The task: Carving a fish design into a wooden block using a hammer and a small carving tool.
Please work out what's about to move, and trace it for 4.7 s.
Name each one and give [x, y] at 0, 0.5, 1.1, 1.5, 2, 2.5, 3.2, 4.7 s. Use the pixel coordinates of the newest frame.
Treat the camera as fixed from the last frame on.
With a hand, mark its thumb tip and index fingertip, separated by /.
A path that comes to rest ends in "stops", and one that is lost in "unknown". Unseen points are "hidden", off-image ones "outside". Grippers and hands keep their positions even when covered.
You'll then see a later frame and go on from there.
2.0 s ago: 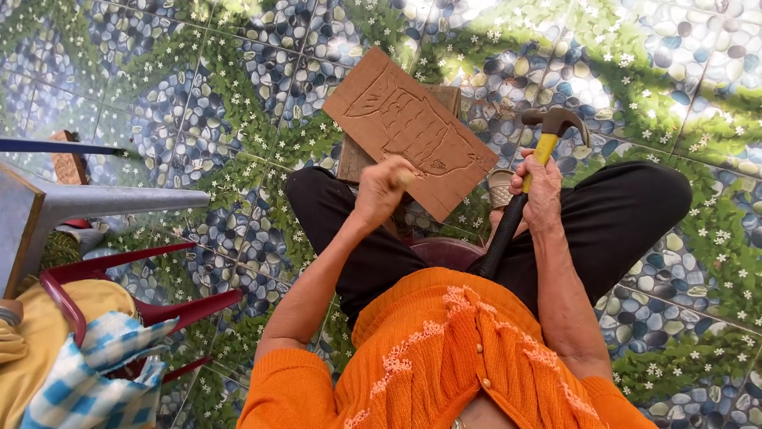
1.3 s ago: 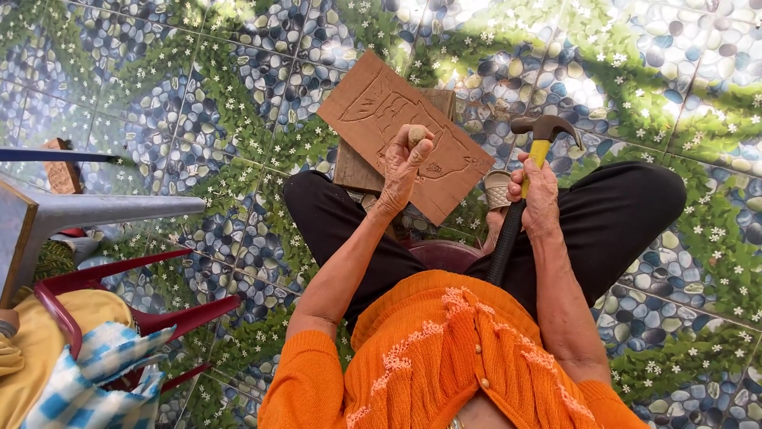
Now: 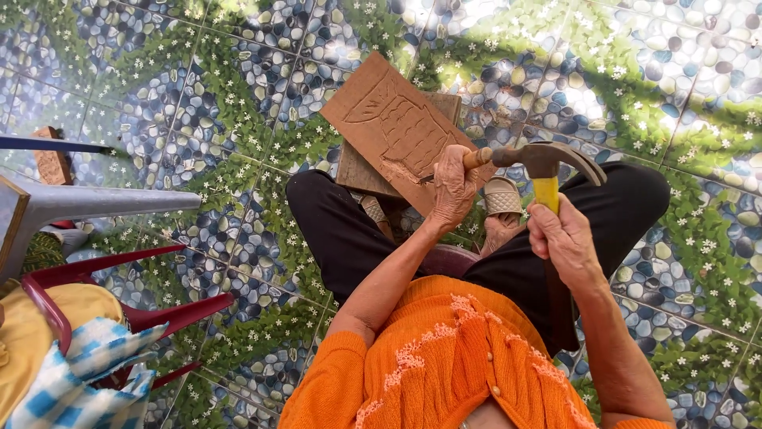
claw hammer with yellow and black handle: [549, 217] [571, 215] [529, 175] [502, 172] [488, 183] [528, 186] [557, 234] [517, 253]
small wooden-handled chisel: [455, 167] [465, 172] [325, 150] [334, 136] [351, 120] [332, 145] [425, 214] [425, 197]
left hand: [471, 163]/[474, 160] [489, 171]/[479, 168] [346, 145]/[331, 116] [357, 130]/[345, 122] [370, 124]/[370, 94] [354, 143]/[354, 137] [459, 210]/[446, 218] [456, 185]/[443, 201]
right hand: [537, 204]/[529, 212] [559, 204]/[553, 209] [515, 164]/[514, 161] [488, 160]/[489, 155] [479, 172]/[474, 176] [522, 173]/[507, 173] [547, 230]/[538, 229] [506, 253]/[498, 253]

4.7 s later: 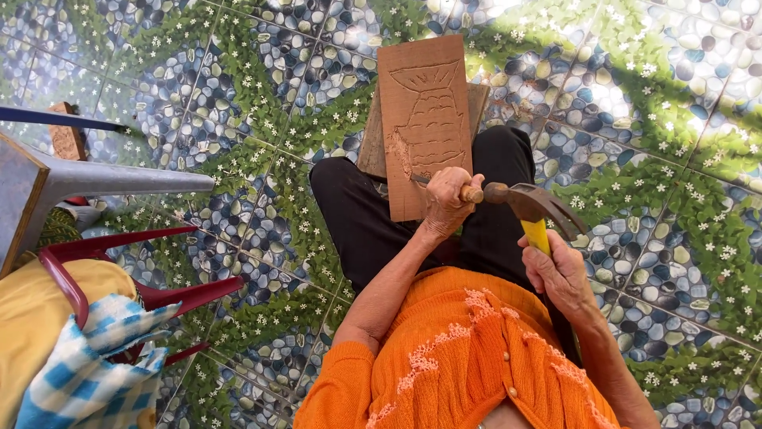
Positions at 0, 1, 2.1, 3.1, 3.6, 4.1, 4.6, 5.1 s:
claw hammer with yellow and black handle: [542, 248] [535, 229] [529, 219] [531, 229] [531, 229] [541, 230] [544, 239] [531, 260]
small wooden-handled chisel: [448, 187] [447, 178] [438, 173] [372, 215] [419, 209] [450, 200] [443, 196] [440, 190]
left hand: [481, 176]/[466, 193] [478, 162]/[463, 182] [471, 156]/[458, 174] [403, 213]/[392, 183] [469, 225]/[445, 220] [489, 205]/[471, 208] [480, 196]/[462, 204] [475, 185]/[456, 196]
right hand: [530, 247]/[521, 247] [521, 227]/[517, 229] [515, 214]/[516, 226] [514, 225]/[513, 233] [521, 220]/[514, 232] [542, 219]/[526, 234] [542, 231]/[524, 243] [527, 256]/[512, 249]

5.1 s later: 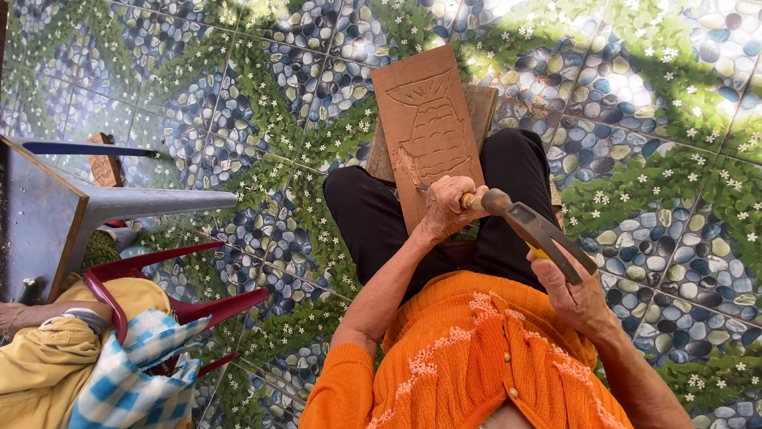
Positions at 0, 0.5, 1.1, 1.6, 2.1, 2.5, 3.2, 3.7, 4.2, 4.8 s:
claw hammer with yellow and black handle: [547, 262] [532, 245] [556, 244] [554, 241] [535, 235] [531, 228] [537, 231] [525, 222] [539, 212] [507, 193]
small wooden-handled chisel: [450, 195] [451, 189] [453, 191] [452, 186] [447, 186] [444, 183] [443, 182] [441, 176] [377, 212] [385, 230]
left hand: [485, 188]/[467, 201] [489, 178]/[470, 196] [486, 176]/[468, 195] [485, 170]/[469, 190] [481, 171]/[465, 192] [477, 167]/[464, 186] [472, 164]/[458, 185] [474, 161]/[461, 178] [408, 209]/[400, 198] [412, 232]/[403, 211]
right hand: [542, 258]/[527, 252] [530, 243]/[522, 245] [551, 238]/[534, 249] [552, 236]/[533, 247] [529, 230]/[519, 241] [525, 223]/[516, 237] [532, 226]/[515, 233] [516, 212]/[513, 246] [516, 209]/[519, 221] [491, 189]/[496, 200]

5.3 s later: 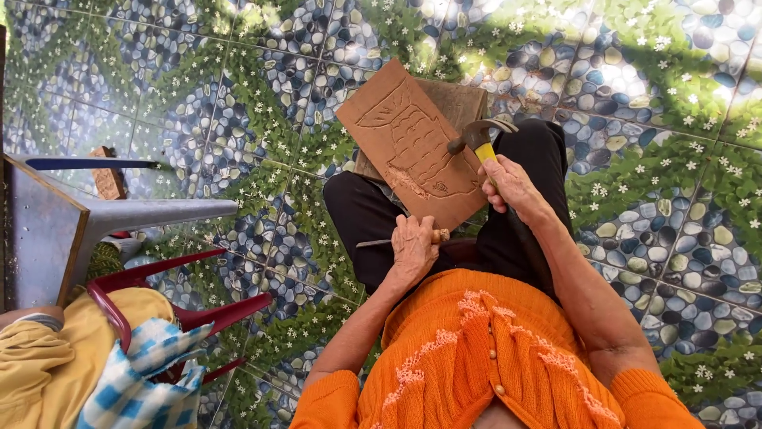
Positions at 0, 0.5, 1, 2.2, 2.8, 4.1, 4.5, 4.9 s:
claw hammer with yellow and black handle: [493, 170] [485, 153] [550, 186] [555, 259] [552, 258] [545, 248] stops
small wooden-handled chisel: [404, 241] [405, 206] [460, 206] [455, 193] stops
left hand: [437, 238]/[429, 230] [434, 206]/[428, 203] [498, 205]/[482, 212] [489, 184]/[473, 198] [486, 180]/[473, 198] stops
right hand: [485, 158]/[481, 173] [477, 139]/[470, 152] [551, 165]/[530, 175] [554, 265]/[544, 247] [545, 257]/[534, 239] [532, 251]/[523, 240] [545, 242]/[532, 232] [541, 249]/[528, 238]

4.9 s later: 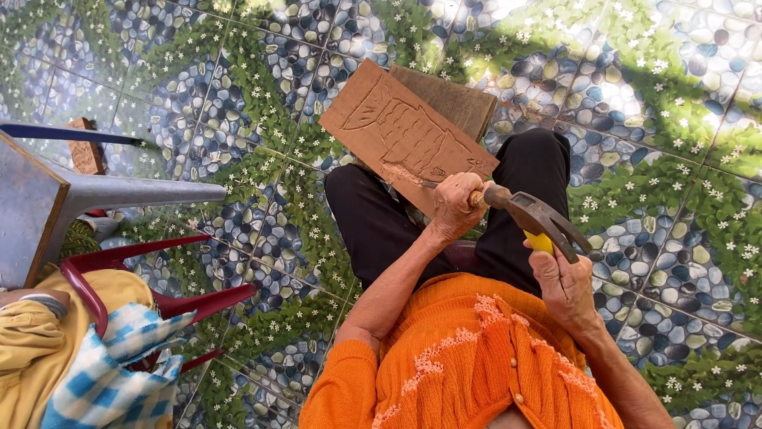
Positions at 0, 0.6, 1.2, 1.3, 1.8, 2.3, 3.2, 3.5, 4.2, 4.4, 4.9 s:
claw hammer with yellow and black handle: [544, 253] [560, 265] [530, 246] [542, 252] [544, 263] [547, 260] [551, 259] [539, 252] [529, 240] [557, 234] [547, 223]
small wooden-handled chisel: [455, 192] [453, 190] [451, 187] [453, 194] [453, 196] [451, 194] [448, 193] [446, 193] [444, 190] [451, 195] [399, 223]
left hand: [489, 182]/[475, 199] [484, 180]/[470, 196] [487, 180]/[473, 197] [488, 191]/[473, 200] [485, 186]/[475, 201] [481, 179]/[468, 199] [482, 180]/[468, 198] [478, 179]/[465, 197] [476, 176]/[464, 194] [485, 185]/[471, 199] [430, 213]/[436, 190]
right hand: [542, 254]/[529, 243] [554, 261]/[539, 246] [527, 245]/[515, 240] [538, 250]/[526, 242] [538, 261]/[524, 243] [541, 259]/[528, 248] [543, 264]/[531, 249] [534, 255]/[522, 249] [524, 246]/[515, 244] [552, 231]/[536, 232] [548, 213]/[529, 222]

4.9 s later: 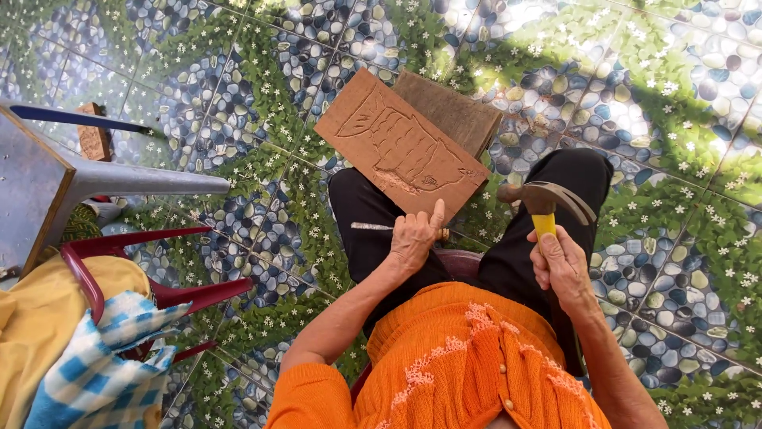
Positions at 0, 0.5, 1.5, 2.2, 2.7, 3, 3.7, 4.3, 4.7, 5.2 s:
claw hammer with yellow and black handle: [548, 242] [562, 233] [603, 247] [562, 238] [512, 218] [531, 230] [525, 236] [510, 239] [524, 243] [537, 248]
small wooden-handled chisel: [400, 230] [423, 202] [439, 154] [441, 164] [441, 171] [440, 170] [434, 174] [435, 181] [431, 184] [425, 182]
left hand: [432, 222]/[439, 200] [453, 219]/[455, 190] [453, 141]/[455, 157] [472, 167]/[463, 165] [476, 178]/[468, 171] [471, 179]/[462, 172] [466, 180]/[458, 177] [467, 188]/[463, 186] [462, 188]/[453, 189] [457, 185]/[447, 186]
right hand: [549, 232]/[529, 239] [559, 222]/[544, 226] [614, 229]/[586, 234] [568, 234]/[539, 224] [508, 221]/[492, 200] [530, 230]/[508, 208] [524, 234]/[494, 218] [509, 241]/[484, 229] [522, 247]/[497, 226] [529, 247]/[518, 217]

